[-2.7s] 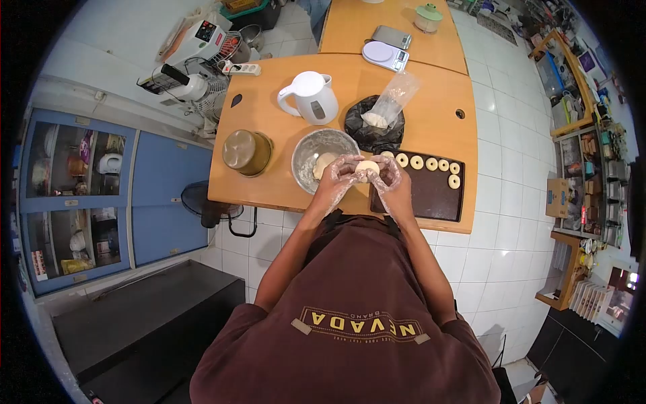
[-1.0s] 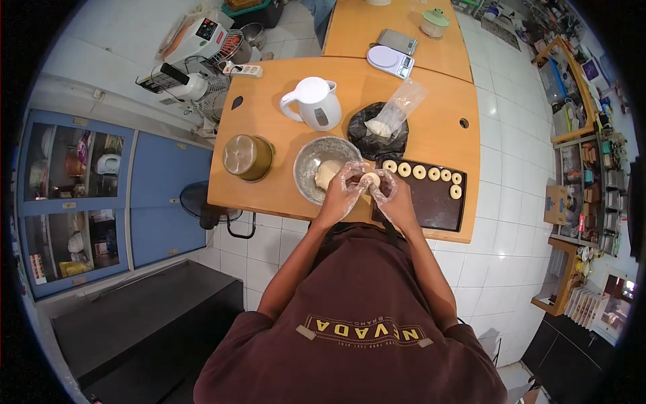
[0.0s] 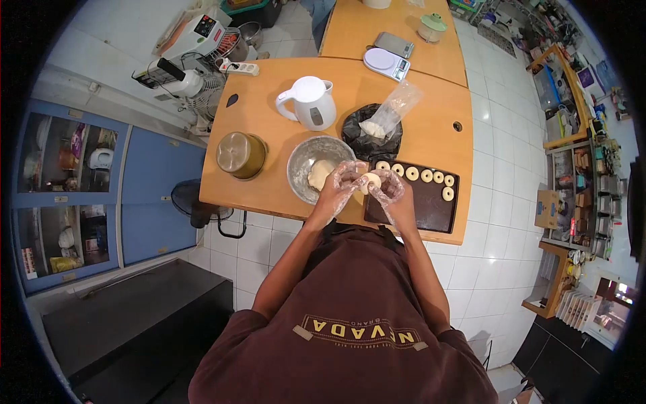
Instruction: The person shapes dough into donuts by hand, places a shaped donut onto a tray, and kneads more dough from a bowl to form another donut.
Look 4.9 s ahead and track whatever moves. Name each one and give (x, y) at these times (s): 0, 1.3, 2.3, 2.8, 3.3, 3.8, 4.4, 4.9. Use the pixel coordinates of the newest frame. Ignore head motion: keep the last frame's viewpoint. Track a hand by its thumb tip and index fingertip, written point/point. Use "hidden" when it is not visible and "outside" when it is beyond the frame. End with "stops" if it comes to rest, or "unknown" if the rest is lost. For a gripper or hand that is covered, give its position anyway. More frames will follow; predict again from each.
right hand: (371, 186)/(373, 175) (371, 183)/(372, 172) (370, 180)/(373, 167) (368, 178)/(370, 169) (371, 176)/(370, 168) (373, 172)/(371, 162) (365, 183)/(369, 173) (366, 187)/(369, 175)

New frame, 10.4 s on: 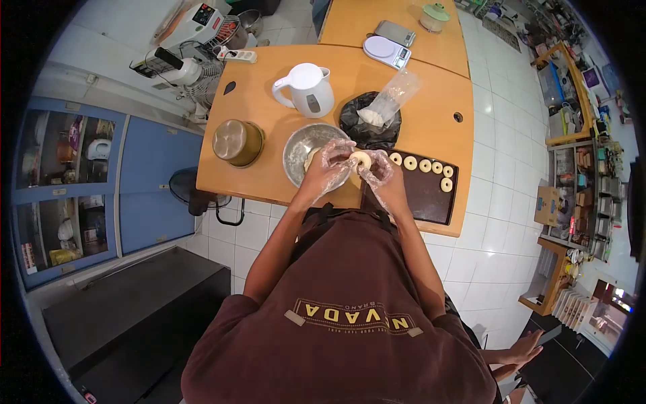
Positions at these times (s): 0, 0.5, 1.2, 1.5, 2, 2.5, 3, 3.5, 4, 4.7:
small dough ring: (360, 162) (361, 161) (360, 161) (362, 162) (362, 157) (360, 160) (361, 159) (354, 159) (337, 156) (328, 171)
left hand: (354, 165)/(353, 146) (354, 164)/(356, 148) (353, 162)/(356, 150) (354, 159)/(358, 149) (347, 159)/(352, 146) (351, 162)/(356, 150) (352, 162)/(355, 149) (337, 158)/(345, 148) (319, 153)/(326, 144) (309, 169)/(318, 157)
right hand: (360, 168)/(362, 154) (361, 168)/(361, 157) (372, 159)/(371, 153) (369, 160)/(367, 151) (370, 159)/(369, 148) (368, 161)/(366, 151) (372, 162)/(370, 152) (364, 158)/(361, 149) (348, 155)/(346, 147) (343, 171)/(340, 160)

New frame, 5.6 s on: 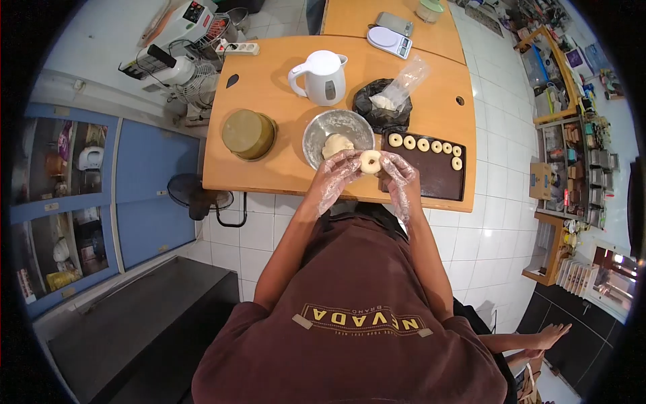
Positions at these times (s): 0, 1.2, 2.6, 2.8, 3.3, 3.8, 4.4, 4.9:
small dough ring: (370, 162) (461, 153) (468, 170) (467, 166) (467, 167) (466, 171) (449, 168) (445, 161)
left hand: (354, 162)/(361, 154) (460, 157)/(455, 145) (469, 166)/(467, 162) (463, 164)/(462, 160) (463, 164)/(461, 160) (462, 167)/(462, 164) (447, 167)/(447, 161) (441, 163)/(444, 155)
right hand: (383, 161)/(378, 155) (473, 157)/(467, 148) (475, 167)/(467, 164) (476, 166)/(469, 162) (475, 166)/(469, 162) (473, 169)/(465, 165) (453, 172)/(451, 166) (449, 167)/(449, 159)

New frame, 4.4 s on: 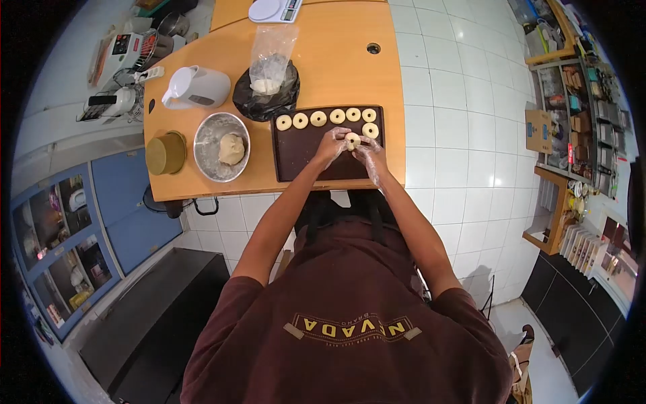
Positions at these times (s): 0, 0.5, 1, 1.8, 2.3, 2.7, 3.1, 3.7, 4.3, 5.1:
left hand: (348, 141)/(352, 132) (345, 136)/(351, 123) (346, 138)/(352, 123) (296, 163)/(293, 149) (219, 155)/(214, 147) (225, 160)/(216, 135) (233, 157)/(229, 135) (228, 157)/(228, 137) (229, 155)/(229, 137) (237, 153)/(235, 136)
right hand: (357, 145)/(357, 138) (355, 139)/(357, 128) (356, 143)/(360, 128) (351, 155)/(347, 148) (271, 141)/(270, 137) (223, 152)/(228, 141) (237, 157)/(236, 135) (244, 151)/(240, 139) (238, 152)/(243, 148) (239, 164)/(234, 145)

